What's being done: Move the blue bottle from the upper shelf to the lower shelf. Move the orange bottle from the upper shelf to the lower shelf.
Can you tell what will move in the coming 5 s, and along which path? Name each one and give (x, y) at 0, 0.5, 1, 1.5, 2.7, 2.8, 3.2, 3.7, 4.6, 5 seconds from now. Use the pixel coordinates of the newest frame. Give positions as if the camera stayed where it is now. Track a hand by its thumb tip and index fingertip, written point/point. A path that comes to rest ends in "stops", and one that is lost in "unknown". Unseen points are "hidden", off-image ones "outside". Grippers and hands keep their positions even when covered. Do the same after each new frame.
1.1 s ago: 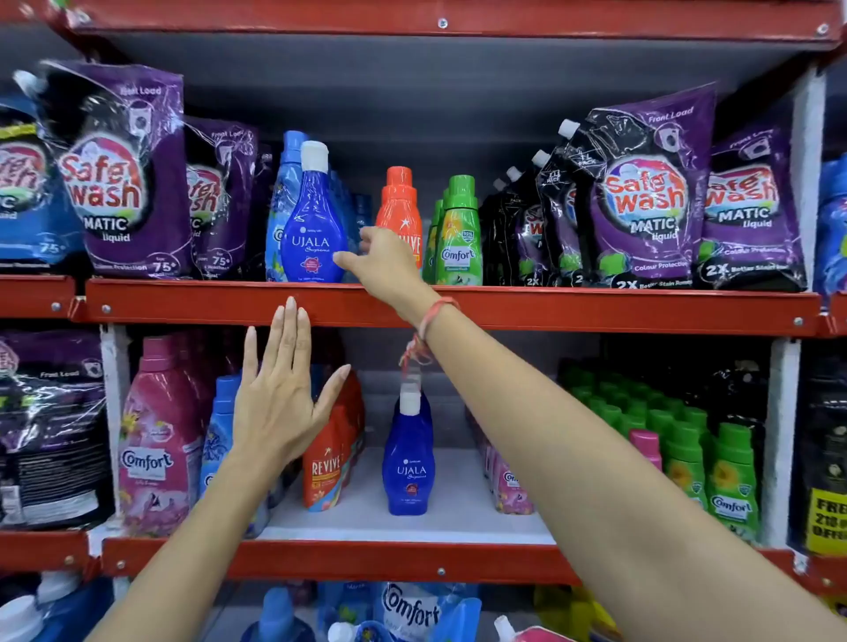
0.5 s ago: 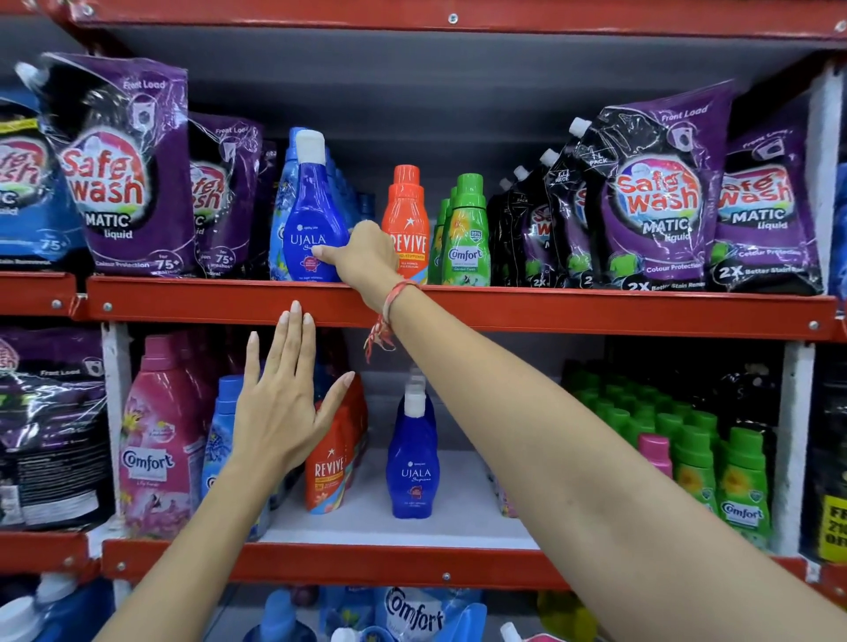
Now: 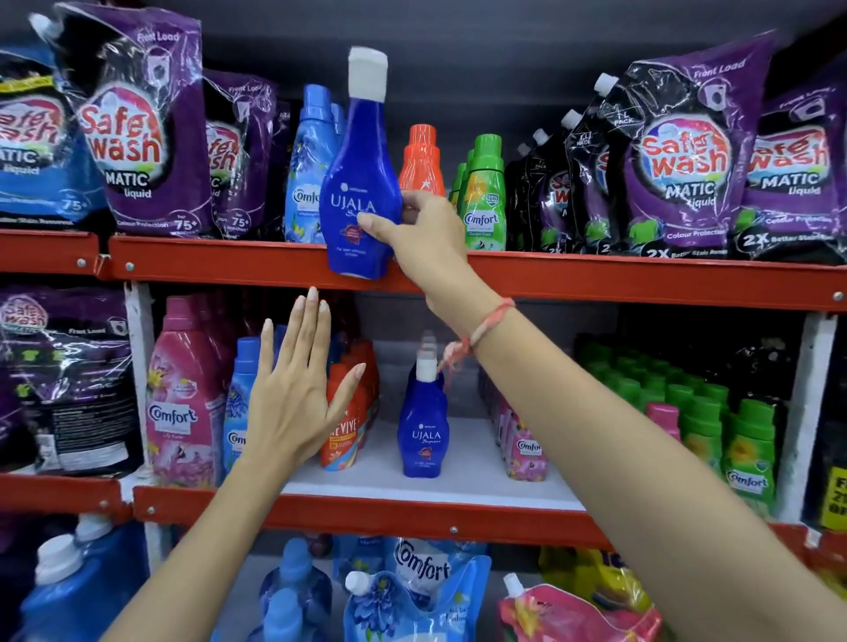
dark blue Ujala bottle: (361, 183) (406, 374) (441, 443) stops
orange Revive bottle: (421, 175) (421, 175) (421, 175) (421, 175) (419, 190) (419, 190) (424, 182) (389, 263) (356, 440) (354, 442)
left hand: (358, 364)/(320, 305) (364, 456)/(334, 398) (363, 488)/(324, 430) (358, 496)/(314, 434) (340, 510)/(321, 463) (340, 510)/(320, 462) (340, 509)/(318, 459) (347, 513)/(317, 455) (348, 511)/(313, 453) (346, 512)/(309, 458)
right hand: (358, 215)/(384, 204) (411, 405)/(427, 378) (443, 465)/(461, 443) (445, 466)/(461, 443) (401, 214)/(433, 215) (398, 217)/(432, 218) (400, 190)/(433, 205) (376, 284)/(388, 285) (341, 463)/(371, 441) (351, 473)/(373, 444)

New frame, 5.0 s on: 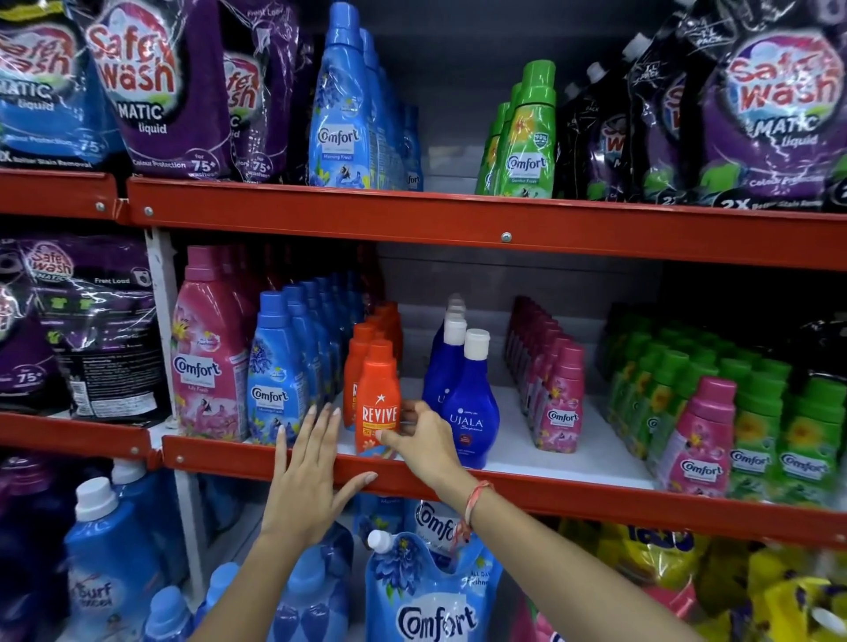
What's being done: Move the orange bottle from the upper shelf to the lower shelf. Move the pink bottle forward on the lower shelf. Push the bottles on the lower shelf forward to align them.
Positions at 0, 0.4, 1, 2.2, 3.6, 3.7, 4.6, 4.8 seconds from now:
orange Revive bottle: (379, 402) (377, 403) (377, 403) (377, 403) (356, 400) stops
small pink Comfort bottle: (701, 442) (701, 442) (708, 436) (586, 428) (574, 425) stops
left hand: (370, 471)/(333, 416) (370, 473)/(331, 419) (372, 474)/(331, 424) (369, 444)/(332, 409) (310, 383)/(353, 405) (308, 382)/(353, 404) (431, 393)/(445, 399) (419, 390)/(434, 397)
right hand: (375, 434)/(397, 406) (508, 428)/(510, 415) (651, 459)/(744, 452) (515, 409)/(549, 380) (381, 380)/(369, 417) (385, 383)/(368, 416) (514, 402)/(482, 432) (506, 396)/(475, 429)

